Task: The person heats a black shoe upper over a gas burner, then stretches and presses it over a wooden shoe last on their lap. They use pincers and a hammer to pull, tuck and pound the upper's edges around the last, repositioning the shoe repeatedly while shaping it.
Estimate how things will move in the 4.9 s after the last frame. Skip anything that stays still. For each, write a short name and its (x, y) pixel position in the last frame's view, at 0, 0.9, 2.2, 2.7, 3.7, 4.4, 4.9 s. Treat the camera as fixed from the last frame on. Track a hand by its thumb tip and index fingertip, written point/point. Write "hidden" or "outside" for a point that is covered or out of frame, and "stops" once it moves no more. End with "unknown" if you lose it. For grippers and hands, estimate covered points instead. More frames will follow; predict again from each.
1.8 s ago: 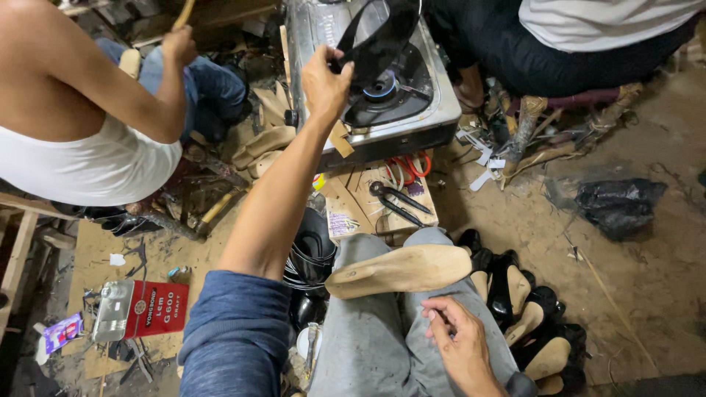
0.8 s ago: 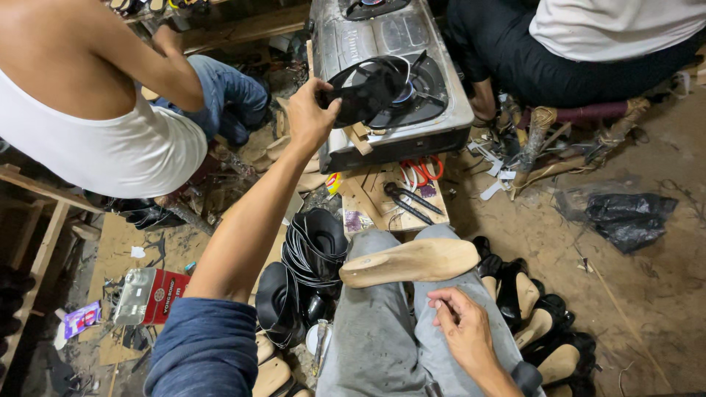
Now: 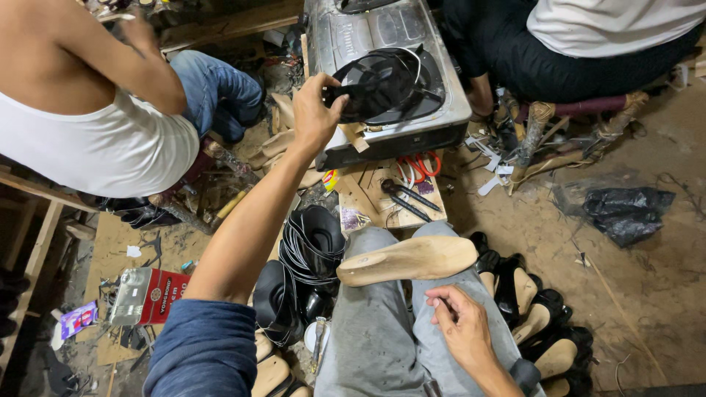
black shoe upper: (375, 85) (371, 71) (357, 46) (426, 99) (440, 248) (389, 261) (391, 323)
left hand: (347, 97)/(335, 85) (342, 84)/(331, 79) (317, 82)/(327, 83) (366, 132)/(363, 121) (346, 303)/(349, 287) (317, 295)/(325, 296) (372, 286)/(367, 273)
right hand: (437, 303)/(431, 294) (435, 303)/(429, 295) (436, 302)/(430, 294) (464, 283)/(460, 267) (528, 250)/(515, 235) (535, 237)/(533, 200) (410, 290)/(412, 266)

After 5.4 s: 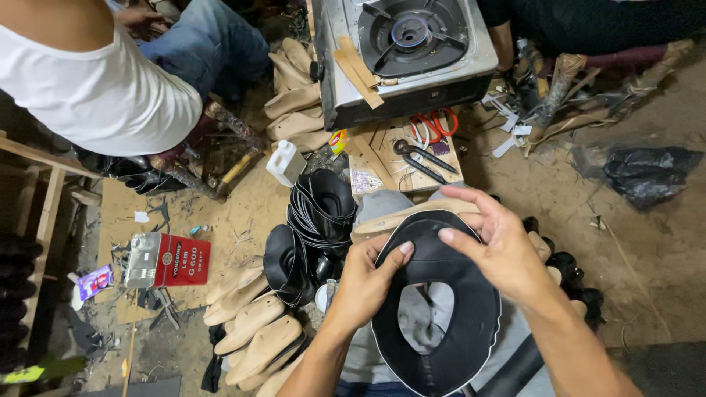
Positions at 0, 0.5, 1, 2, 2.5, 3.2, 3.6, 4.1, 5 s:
black shoe upper: (436, 300) (437, 307) (430, 304) (428, 306) (422, 296) (427, 251) (428, 220) (431, 226) (464, 198)
left hand: (410, 248)/(420, 257) (412, 253)/(422, 261) (406, 251)/(414, 260) (390, 246)/(399, 270) (360, 241)/(389, 242) (366, 291)/(365, 265) (338, 272)/(321, 244) (351, 281)/(353, 271) (337, 236)/(335, 213)
right hand: (442, 237)/(440, 194) (439, 236)/(450, 173) (425, 238)/(443, 173) (429, 233)/(438, 178) (429, 241)/(431, 182) (491, 192)/(517, 130) (499, 195)/(480, 183) (525, 206)/(516, 195) (565, 164)/(524, 148)

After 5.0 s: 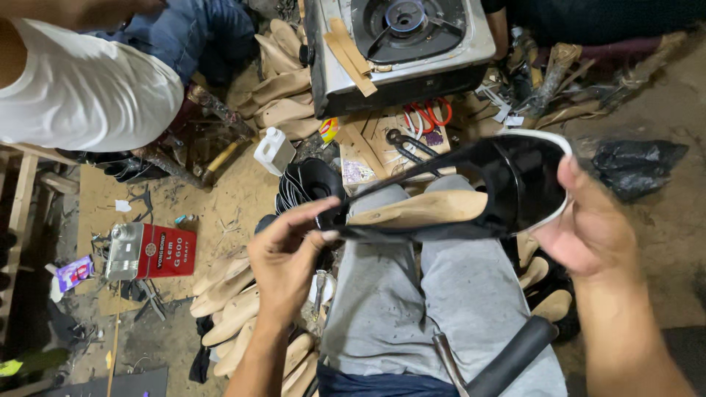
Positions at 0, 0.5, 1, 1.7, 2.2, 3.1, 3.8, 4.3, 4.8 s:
black shoe upper: (463, 193) (437, 223) (442, 223) (447, 227) (452, 228) (456, 231) (441, 232) (397, 245) (363, 167)
wooden shoe last: (425, 211) (425, 211) (456, 187) (434, 206) (417, 215) (416, 216) (443, 208) (375, 237) (345, 104)
left hand: (331, 231)/(329, 207) (348, 260)/(344, 238) (350, 255)/(350, 239) (377, 264)/(375, 237) (382, 265)/(377, 234) (386, 270)/(380, 235) (364, 265)/(350, 228) (463, 269)/(477, 236) (361, 151)/(349, 119)
right hand: (568, 159)/(526, 141) (509, 211)/(511, 216) (517, 218)/(518, 221) (538, 222)/(521, 221) (539, 216)/(532, 217) (539, 214)/(534, 217) (523, 223)/(511, 219) (499, 248)/(487, 246) (415, 137)/(412, 149)

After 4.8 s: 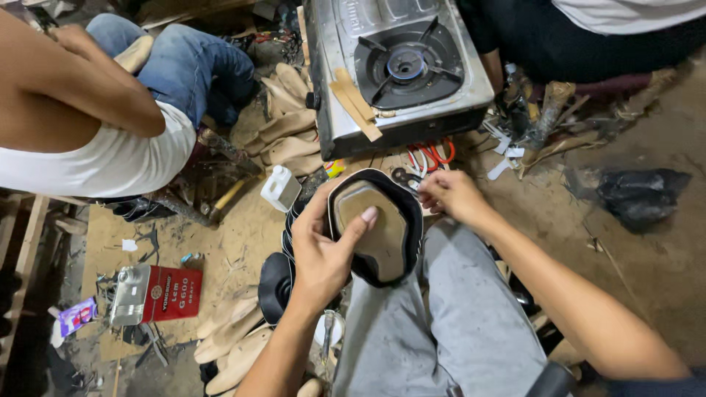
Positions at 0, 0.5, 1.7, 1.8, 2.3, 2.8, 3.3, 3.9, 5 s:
black shoe upper: (376, 228) (348, 201) (419, 304) (421, 308) (428, 258) (410, 217) (418, 238) (426, 244) (424, 270)
wooden shoe last: (375, 229) (346, 203) (401, 291) (404, 292) (420, 266) (398, 229) (406, 250) (413, 255) (415, 279)
black-handled pincers: (410, 182) (408, 177) (530, 354) (530, 356) (472, 271) (426, 232) (448, 247) (452, 259) (433, 281)
left hand: (373, 213)/(361, 181) (338, 180)/(332, 158) (448, 338)/(466, 303) (448, 338)/(468, 302) (430, 263)/(427, 221) (403, 224)/(394, 179) (407, 240)/(407, 205) (417, 247)/(421, 212) (411, 247)/(427, 223)
right hand: (422, 183)/(420, 193) (412, 187)/(409, 175) (527, 394)/(519, 372) outside/(520, 377) (455, 299)/(484, 308) (421, 256)/(434, 257) (465, 291)/(471, 275) (449, 291)/(471, 273) (435, 310)/(451, 291)

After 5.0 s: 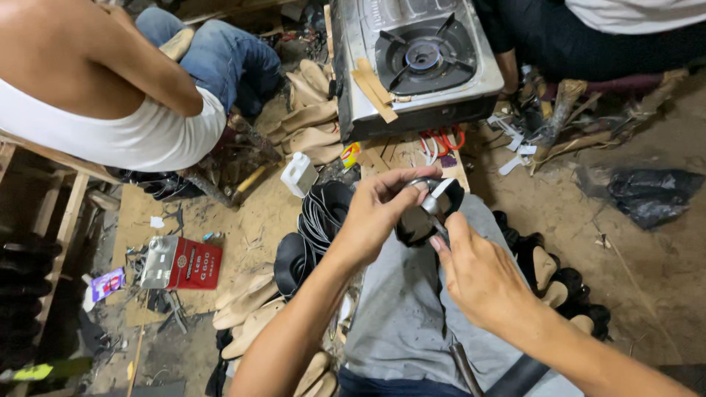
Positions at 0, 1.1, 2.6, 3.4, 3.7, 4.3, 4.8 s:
black shoe upper: (430, 210) (451, 271) (464, 268) (408, 219) (411, 224) (448, 323) (445, 333)
wooden shoe last: (421, 217) (449, 271) (460, 268) (405, 208) (410, 221) (452, 348) (449, 358)
black-handled pincers: (437, 221) (502, 222) (442, 377) stops
left hand: (419, 188)/(434, 171) (453, 244)/(453, 224) (432, 210)/(416, 169) (381, 194)/(394, 191) (386, 208)/(397, 206) (422, 326)/(417, 293) (407, 305)/(405, 315)
right hand: (438, 244)/(452, 229) (503, 240)/(491, 231) (525, 290)/(494, 286) (501, 271)/(487, 254) (498, 271)/(483, 257) (489, 303)/(489, 295) (485, 302)/(490, 302)

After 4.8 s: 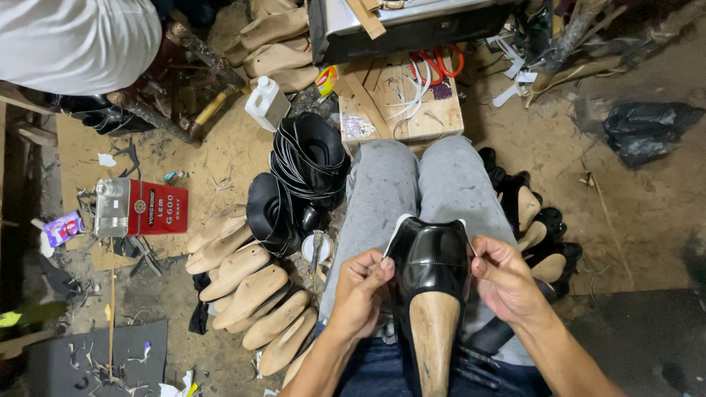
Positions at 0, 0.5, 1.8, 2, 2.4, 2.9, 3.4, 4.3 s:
black shoe upper: (430, 292) (435, 306) (415, 175) (409, 184) (415, 167) stops
wooden shoe last: (434, 318) (437, 331) (415, 173) (396, 162) (415, 165) (424, 167) (424, 166) (415, 165)
black-handled pincers: (481, 360) (481, 360) (487, 216) (484, 219) (473, 178) (467, 175) (493, 165) (474, 223)
left hand: (391, 264)/(388, 274) (398, 270)/(441, 273) (442, 174)/(448, 137) (433, 193)/(450, 154) (426, 171)/(439, 133) (459, 139)/(454, 124) (457, 167)/(459, 126) (375, 175)/(355, 151)
right hand: (476, 261)/(480, 260) (474, 265)/(467, 261) (476, 216)/(466, 210) (472, 219)/(462, 205) (459, 187)/(473, 186) (461, 191)/(478, 185) (479, 181)/(482, 196) (457, 210)/(455, 220)

